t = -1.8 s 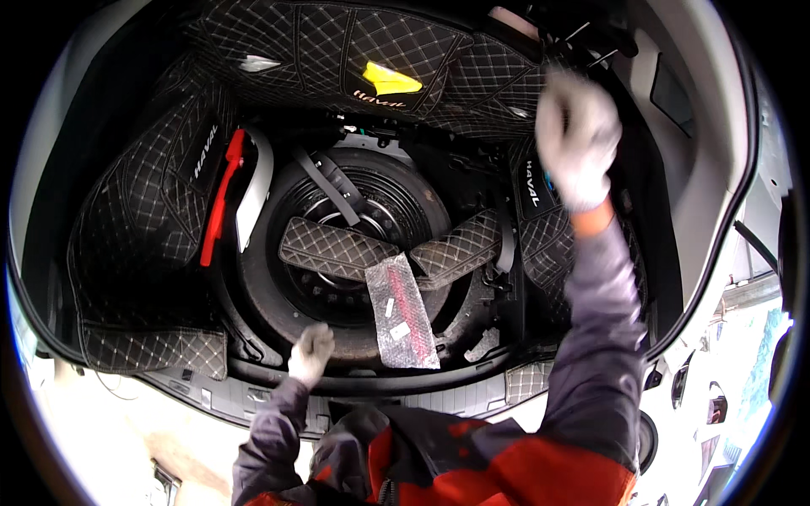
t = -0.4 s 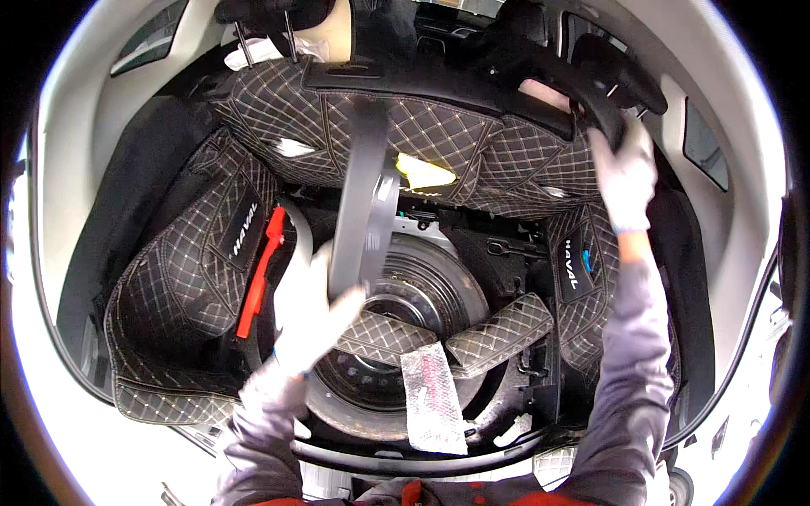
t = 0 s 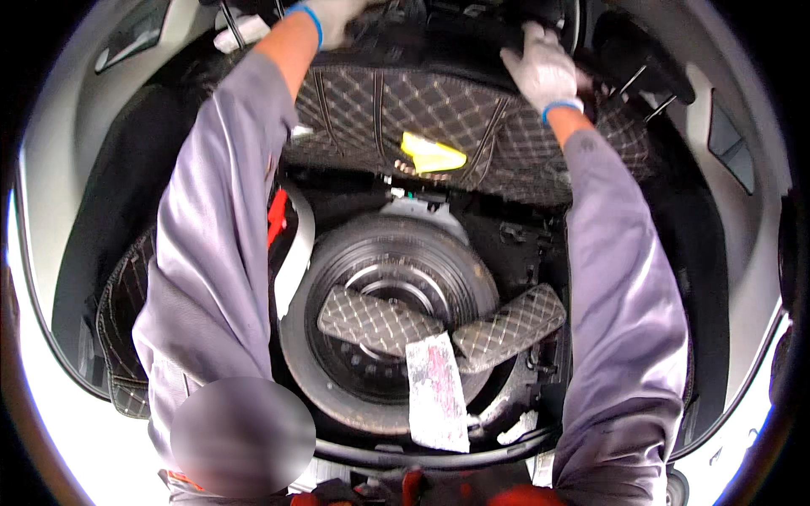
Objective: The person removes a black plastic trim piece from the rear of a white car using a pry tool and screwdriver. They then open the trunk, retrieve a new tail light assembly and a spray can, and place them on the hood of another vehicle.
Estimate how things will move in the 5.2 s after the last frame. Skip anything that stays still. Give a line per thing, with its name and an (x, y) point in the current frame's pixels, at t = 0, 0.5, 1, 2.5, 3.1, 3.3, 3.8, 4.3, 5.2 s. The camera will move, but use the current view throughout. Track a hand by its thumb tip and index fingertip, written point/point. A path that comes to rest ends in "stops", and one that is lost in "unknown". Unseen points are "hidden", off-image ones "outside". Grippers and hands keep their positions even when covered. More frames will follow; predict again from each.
silver curved wheel arch trim: (300, 247) (300, 247) (300, 247) (300, 241) (294, 247) (303, 322) (267, 344) (235, 372) outside
bubble-wrapped red light: (437, 392) (437, 392) (416, 392) hidden hidden hidden hidden hidden hidden
notched black quilted mat strip: (440, 331) (440, 331) (440, 331) (440, 331) (440, 331) (441, 341) (433, 344) (440, 393) (435, 385)
left hand: outside (361, 273)/(345, 256) (418, 390)/(419, 388) (293, 289)/(286, 282) (285, 284)/(289, 273) (283, 379)/(287, 365) (252, 418)/(251, 407) (229, 464)/(219, 437) outside
right hand: (492, 41)/(517, 21) (492, 268)/(506, 258) (423, 417)/(434, 399) (402, 408)/(401, 404) (417, 409)/(421, 399) (467, 379)/(480, 376) (475, 338)/(473, 332) (483, 378)/(482, 364) (453, 383)/(452, 368)

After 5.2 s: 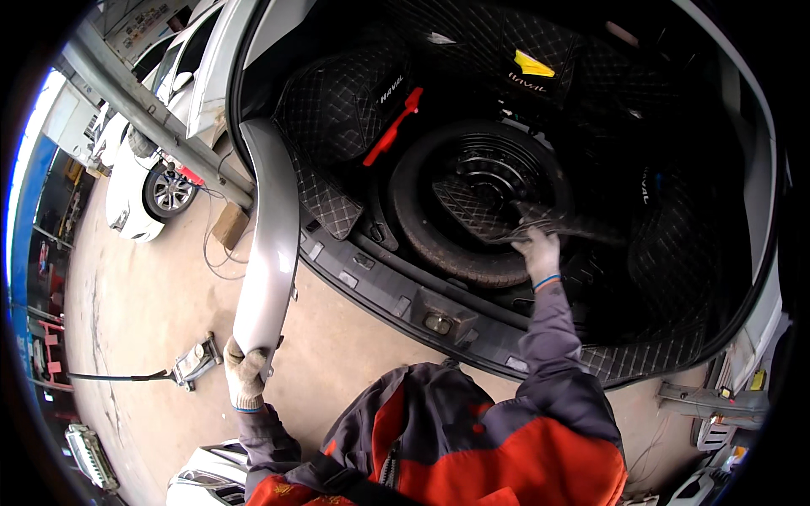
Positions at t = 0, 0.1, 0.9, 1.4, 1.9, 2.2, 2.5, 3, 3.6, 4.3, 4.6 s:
silver curved wheel arch trim: (275, 240) (260, 256) (441, 342) (652, 448) (713, 448) (745, 395) (758, 329) (768, 238) (773, 223) (750, 206) (720, 159)
notched black quilted mat strip: (516, 221) (537, 213) (549, 247) stops
white rear car door: hidden hidden hidden hidden (723, 174) (723, 174) (723, 174) (723, 174) (727, 132) (744, 152) (729, 147)
left hand: (258, 355)/(259, 334) (247, 370)/(251, 348) (399, 437)/(407, 426) outside/(569, 500) (638, 474)/(645, 466) (692, 410)/(694, 402) (730, 371)/(731, 359) (753, 276)/(751, 273) (760, 266)/(760, 259) (738, 220)/(733, 214) (707, 163)/(700, 157)
right hand: (530, 228)/(532, 218) (564, 218)/(564, 209) (436, 436)/(438, 411) outside/(603, 497) (662, 479)/(667, 483) (704, 432)/(709, 435) (723, 374)/(732, 371) (740, 286)/(744, 274) (716, 148)/(709, 137) (760, 189)/(760, 180) (771, 197)/(772, 193)

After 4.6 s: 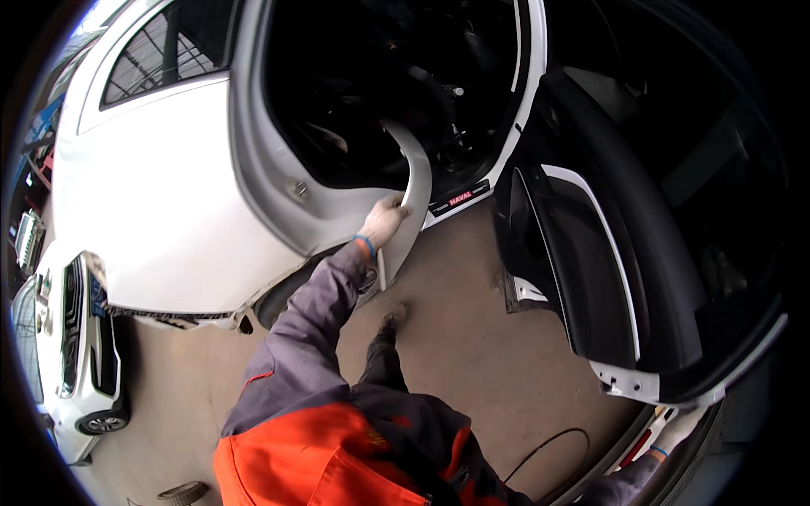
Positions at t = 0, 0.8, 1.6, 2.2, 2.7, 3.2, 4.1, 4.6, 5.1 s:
silver curved wheel arch trim: (415, 199) (400, 125) (399, 123) hidden hidden hidden hidden hidden hidden
white rear car door: (620, 253) (591, 206) (593, 237) (398, 246) hidden hidden hidden hidden hidden
left hand: (407, 209)/(407, 200) (398, 121)/(397, 118) (363, 337)/(359, 323) (233, 424)/(233, 424) (206, 462)/(210, 463) (173, 449)/(174, 450) (99, 278)/(101, 277) (112, 238)/(114, 240) (127, 130)/(128, 121)
right hand: (693, 398)/(703, 392) (492, 291)/(500, 298) (637, 401)/(640, 397) (453, 372)/(451, 356) (118, 405)/(122, 406) (71, 346)/(75, 347) (129, 172)/(139, 164) (154, 140)/(161, 133) (145, 144)/(154, 137)

